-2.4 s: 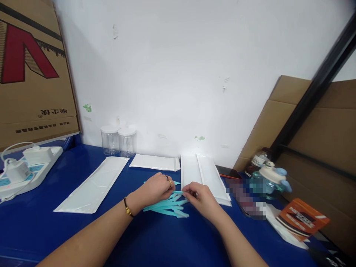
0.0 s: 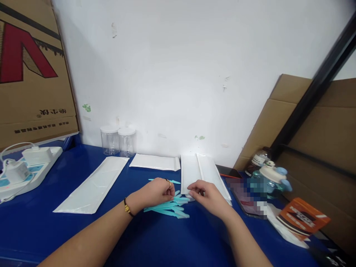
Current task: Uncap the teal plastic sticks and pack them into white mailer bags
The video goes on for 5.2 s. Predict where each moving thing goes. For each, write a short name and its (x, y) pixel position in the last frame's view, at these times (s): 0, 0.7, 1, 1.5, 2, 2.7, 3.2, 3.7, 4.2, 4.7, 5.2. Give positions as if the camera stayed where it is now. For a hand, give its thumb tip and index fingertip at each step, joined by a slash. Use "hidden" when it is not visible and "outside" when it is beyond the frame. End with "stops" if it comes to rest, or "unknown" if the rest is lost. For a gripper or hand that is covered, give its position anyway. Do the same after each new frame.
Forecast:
bunch of teal plastic sticks: (169, 207) (169, 207) (169, 207) (169, 207) (169, 207) (171, 204) (175, 199) (189, 185) (188, 188) (212, 184) (217, 184)
left hand: (171, 197)/(172, 199) (164, 182)/(162, 183) (163, 182)/(162, 184) (162, 184)/(166, 186) (163, 185)/(166, 188) (162, 215)/(167, 197) (161, 204)/(167, 199) (188, 192)/(189, 181) (189, 203)/(189, 199) (180, 198)/(182, 175) (159, 174)/(161, 155)
right hand: (192, 194)/(188, 193) (197, 202)/(194, 203) (197, 193)/(195, 193) (196, 186)/(192, 187) (194, 186)/(190, 187) (188, 198)/(182, 197) (196, 180)/(193, 181) (182, 169)/(180, 165) (175, 191)/(176, 183) (203, 172)/(199, 182) (210, 167)/(206, 173)

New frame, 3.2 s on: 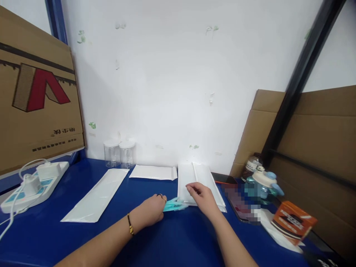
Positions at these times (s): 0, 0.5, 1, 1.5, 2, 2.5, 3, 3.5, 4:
white mailer bag: (154, 172) (154, 172) (154, 172) (154, 172) (158, 172) (158, 169) (171, 173) (171, 178) (169, 181)
bunch of teal plastic sticks: (170, 205) (179, 190) (178, 193) (196, 188) (202, 189) (207, 179) (193, 166) (176, 151) hidden
left hand: (158, 211)/(164, 207) (182, 199)/(183, 188) (183, 209)/(183, 206) (175, 205)/(178, 183) (157, 183)/(160, 165) (158, 178)/(161, 167) (179, 179)/(169, 165) (181, 181)/(167, 167) (177, 180)/(164, 168)
right hand: (189, 187)/(187, 188) (174, 177)/(173, 174) (169, 197)/(170, 190) (192, 179)/(190, 188) (201, 174)/(197, 180) (208, 167)/(203, 174) unknown

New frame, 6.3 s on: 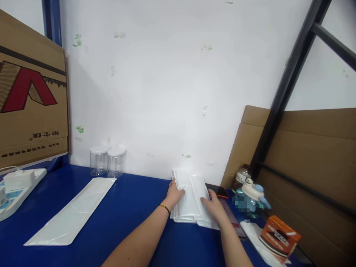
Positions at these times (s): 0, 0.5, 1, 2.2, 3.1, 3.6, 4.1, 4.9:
white mailer bag: (77, 211) (77, 211) (95, 205) (143, 182) (133, 192) (122, 188) (113, 183) (138, 174)
bunch of teal plastic sticks: hidden hidden hidden hidden (159, 210) (158, 209) (160, 205) (144, 224)
left hand: (184, 192)/(177, 178) (168, 189)/(160, 175) (113, 206)/(115, 189) (140, 174)/(151, 172) (134, 187)/(140, 182) unknown

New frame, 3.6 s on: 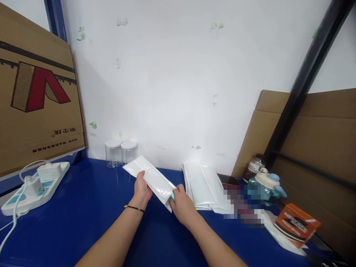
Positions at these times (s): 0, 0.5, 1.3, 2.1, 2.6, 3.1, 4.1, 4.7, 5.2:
white mailer bag: (138, 177) (129, 174) (152, 164) (133, 157) (151, 168) (162, 172) (154, 177) stops
bunch of teal plastic sticks: (173, 197) (174, 193) (162, 209) (168, 211) (168, 211) (168, 211) (168, 211) (171, 212) (173, 210)
right hand: (171, 197)/(172, 197) (183, 201)/(184, 202) (170, 220)/(172, 205) (183, 192)/(180, 193) (184, 188)/(182, 185) (184, 188)/(181, 183) (188, 220)/(188, 204) (193, 224)/(188, 220) (196, 228)/(191, 224)

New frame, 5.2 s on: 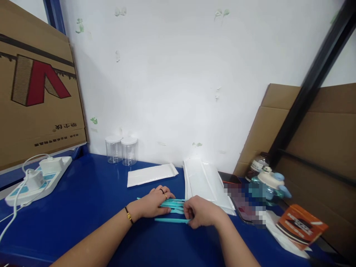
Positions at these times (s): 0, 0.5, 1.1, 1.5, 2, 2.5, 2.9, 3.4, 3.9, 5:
bunch of teal plastic sticks: (171, 206) (160, 209) stops
teal plastic stick: (171, 220) (170, 213) (173, 188) (165, 189) (169, 189) hidden hidden hidden hidden hidden
left hand: (171, 211)/(176, 199) (177, 205)/(179, 209) (169, 190)/(169, 192) (160, 188)/(160, 188) (166, 193)/(166, 191) (161, 189)/(161, 191) (153, 189)/(154, 189) (162, 197)/(161, 194) (159, 193)/(157, 193) (161, 193)/(160, 193)
right hand: (194, 226)/(189, 221) (186, 211)/(186, 208) (183, 191)/(181, 191) (182, 190)/(182, 192) (182, 195)/(183, 197) (181, 193)/(182, 195) (180, 195)/(181, 195) (177, 202)/(178, 201) (177, 198)/(181, 199) (179, 197)/(181, 199)

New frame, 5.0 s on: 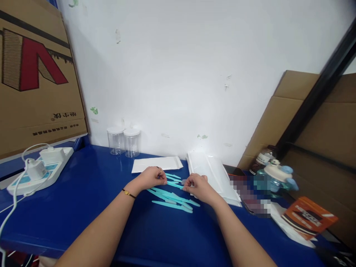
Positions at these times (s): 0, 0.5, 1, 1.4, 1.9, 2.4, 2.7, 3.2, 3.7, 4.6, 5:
teal plastic stick: hidden hidden (176, 193) (172, 179) (167, 178) hidden hidden hidden hidden hidden hidden
teal plastic stick: hidden hidden hidden hidden hidden (164, 190) (170, 188) (168, 180) hidden hidden hidden
teal plastic stick: hidden hidden hidden hidden hidden hidden hidden (172, 200) (174, 200) (167, 182) hidden
left hand: (166, 184)/(164, 184) (159, 179)/(158, 177) (171, 195)/(170, 190) (168, 183)/(167, 181) (159, 176)/(156, 178) (163, 184)/(162, 180) (166, 189)/(165, 189) (162, 179)/(161, 180) (166, 200)/(167, 196) (157, 185)/(156, 182) (156, 203)/(158, 197)
right hand: (184, 188)/(187, 190) (189, 184)/(189, 189) (195, 200)/(194, 198) (188, 187)/(189, 188) (186, 186)/(188, 189) (176, 195)/(179, 194) (179, 189)/(180, 191) (189, 183)/(189, 187) (187, 207)/(188, 206) (188, 185)/(188, 187) (170, 203)/(173, 201)

